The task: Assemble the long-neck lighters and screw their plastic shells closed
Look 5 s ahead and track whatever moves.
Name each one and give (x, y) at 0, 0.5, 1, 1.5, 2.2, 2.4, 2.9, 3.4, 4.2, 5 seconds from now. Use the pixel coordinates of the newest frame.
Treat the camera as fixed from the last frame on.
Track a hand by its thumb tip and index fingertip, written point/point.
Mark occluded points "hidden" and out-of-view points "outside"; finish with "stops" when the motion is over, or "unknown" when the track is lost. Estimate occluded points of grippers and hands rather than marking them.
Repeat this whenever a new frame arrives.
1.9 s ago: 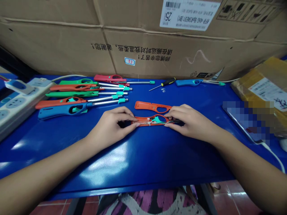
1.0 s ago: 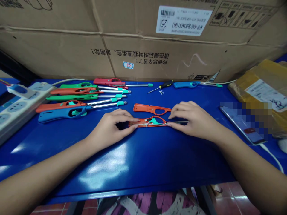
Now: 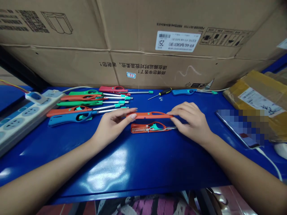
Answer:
orange plastic shell half: (150, 115) (149, 125) (149, 127) (150, 127) (150, 128) (150, 128) (151, 127) (150, 128) (151, 126) (149, 124)
left hand: (137, 115)/(137, 109) (141, 133)/(143, 123) (140, 134)/(141, 126) (142, 135)/(142, 127) (140, 134)/(142, 126) (134, 134)/(142, 125) (142, 134)/(146, 126) (142, 135)/(145, 129) (140, 131)/(145, 125) (141, 132)/(144, 122)
right hand: (172, 115)/(168, 116) (161, 131)/(157, 121) (162, 130)/(157, 123) (166, 131)/(167, 128) (165, 129)/(169, 129) (167, 129)/(169, 131) (160, 130)/(158, 125) (160, 130)/(160, 128) (163, 131)/(164, 128) (163, 125)/(161, 124)

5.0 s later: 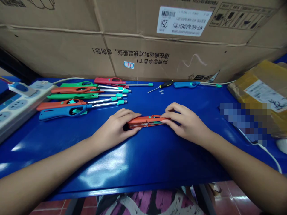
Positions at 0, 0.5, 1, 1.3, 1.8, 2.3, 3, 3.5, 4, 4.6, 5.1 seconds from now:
orange plastic shell half: (148, 119) (148, 120) (148, 120) (148, 120) (146, 120) (146, 121) (148, 120) (149, 126) (147, 124) (149, 128) (149, 128)
left hand: (140, 128)/(143, 116) (140, 125)/(143, 116) (139, 125)/(144, 117) (138, 126)/(143, 116) (139, 126)/(142, 118) (138, 128)/(140, 118) (139, 127)/(142, 120) (142, 133)/(146, 126) (142, 118)/(146, 124) (142, 136)/(149, 126) (147, 136)/(151, 127)
right hand: (164, 120)/(161, 119) (163, 121)/(159, 119) (162, 120)/(160, 121) (162, 124)/(159, 121) (160, 121)/(158, 121) (159, 121)/(158, 121) (163, 122)/(159, 120) (160, 129)/(158, 126) (159, 130)/(153, 119) (160, 129)/(156, 127) (155, 131)/(156, 130)

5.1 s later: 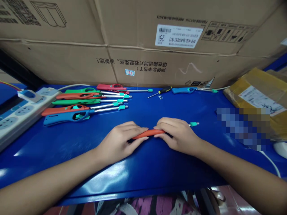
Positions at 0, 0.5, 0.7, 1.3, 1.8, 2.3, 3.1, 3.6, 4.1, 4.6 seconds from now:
orange long-neck lighter: (152, 133) (155, 125) (154, 121) (152, 119) (151, 122) (147, 119) (152, 123) (150, 125) (156, 131) (162, 143)
orange plastic shell half: (149, 132) (151, 125) (150, 120) (147, 118) (146, 122) (142, 119) (148, 123) (145, 125) (151, 131) (157, 142)
black and yellow screwdriver: (162, 91) (162, 91) (162, 91) (162, 91) (162, 91) (162, 91) (162, 91) (160, 90) (174, 92) (180, 101)
left hand: (147, 140)/(151, 131) (136, 128)/(138, 126) (133, 121)/(135, 121) (135, 121)/(136, 118) (136, 128)/(140, 121) (139, 122)/(137, 122) (143, 128)/(147, 121) (138, 130)/(141, 119) (141, 136)/(148, 130) (143, 147)/(152, 135)
right hand: (154, 136)/(156, 134) (162, 127)/(165, 127) (164, 125)/(162, 124) (164, 122)/(165, 122) (164, 125)/(162, 119) (181, 120)/(179, 120) (171, 105)/(166, 105) (167, 90)/(162, 90) (176, 93)/(174, 95) (183, 101)/(182, 103)

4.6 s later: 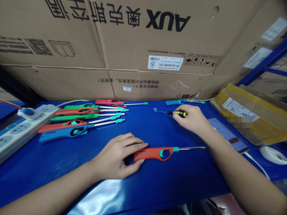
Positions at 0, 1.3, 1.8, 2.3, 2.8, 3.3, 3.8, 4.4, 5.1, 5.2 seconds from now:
orange long-neck lighter: (159, 153) (165, 150) (165, 150) (165, 150) (165, 150) (165, 150) (164, 151) (160, 153) (158, 155) (163, 154)
orange plastic shell half: (154, 153) (162, 151) (162, 151) (162, 151) (162, 151) (162, 151) (162, 152) (158, 154) (157, 155) (161, 154)
black and yellow screwdriver: (173, 113) (166, 123) (164, 125) (162, 126) (160, 130) (160, 132) (163, 136) (160, 139) (156, 149) (162, 144)
small silver screw: (156, 110) (140, 141) (141, 144) (140, 144) (140, 143) (143, 146) (149, 153) (148, 154) (153, 163) (153, 164)
left hand: (141, 159)/(150, 146) (141, 145)/(144, 143) (142, 147)/(145, 146) (141, 147)/(144, 146) (141, 147)/(144, 147) (144, 151)/(147, 149) (151, 165)/(154, 149) (150, 164)/(154, 151) (152, 158)/(153, 150) (152, 159)/(152, 151)
right hand: (175, 113)/(175, 115) (175, 109)/(170, 115) (173, 111)/(168, 117) (170, 114)/(167, 120) (170, 125)/(164, 126) (171, 131)/(161, 131) (168, 138)/(161, 137) (158, 144)/(153, 139) (150, 156)/(139, 141) (151, 150)/(149, 134)

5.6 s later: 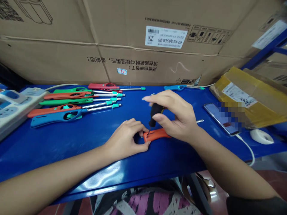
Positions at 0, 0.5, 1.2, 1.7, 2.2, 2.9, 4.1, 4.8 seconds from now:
orange long-neck lighter: (161, 133) (159, 134) (159, 134) (162, 131) (150, 137) (154, 136) (154, 136) (159, 133)
orange plastic shell half: (160, 133) (158, 134) (157, 134) (160, 131) (150, 137) (152, 136) (152, 136) (157, 134)
black and yellow screwdriver: (155, 114) (148, 115) (151, 118) (147, 125) (157, 123) (150, 120) (150, 124) (151, 120)
right hand: (154, 120)/(146, 104) (154, 118)/(134, 107) (154, 125)/(139, 109) (147, 134)/(138, 122) (147, 128)/(144, 117) (151, 127)/(139, 106) (152, 131)/(141, 118) (156, 124)/(138, 107)

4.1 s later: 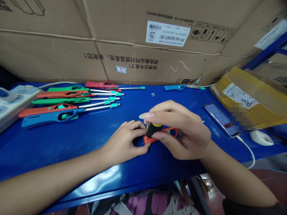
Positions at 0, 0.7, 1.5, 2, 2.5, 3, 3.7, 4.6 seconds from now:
orange long-neck lighter: (155, 138) (159, 135) (158, 135) (161, 133) (163, 131) (160, 136) (152, 141) (163, 134)
orange plastic shell half: (153, 139) (158, 136) (156, 136) (160, 134) (162, 131) (159, 136) (151, 141) (159, 135)
black and yellow screwdriver: (153, 128) (154, 124) (156, 123) (150, 126) (153, 126) (148, 137) (147, 139) (160, 87)
left hand: (147, 144)/(150, 138) (149, 143)/(151, 139) (149, 143)/(152, 138) (149, 143)/(149, 141) (149, 143)/(150, 140) (148, 143)/(149, 139) (152, 142)/(150, 138) (149, 145)/(151, 131)
right hand: (154, 136)/(142, 121) (159, 128)/(140, 109) (156, 129)/(148, 107) (148, 134)/(140, 126) (155, 132)/(141, 116) (150, 139)/(135, 134) (145, 142)/(134, 135) (159, 89)/(158, 86)

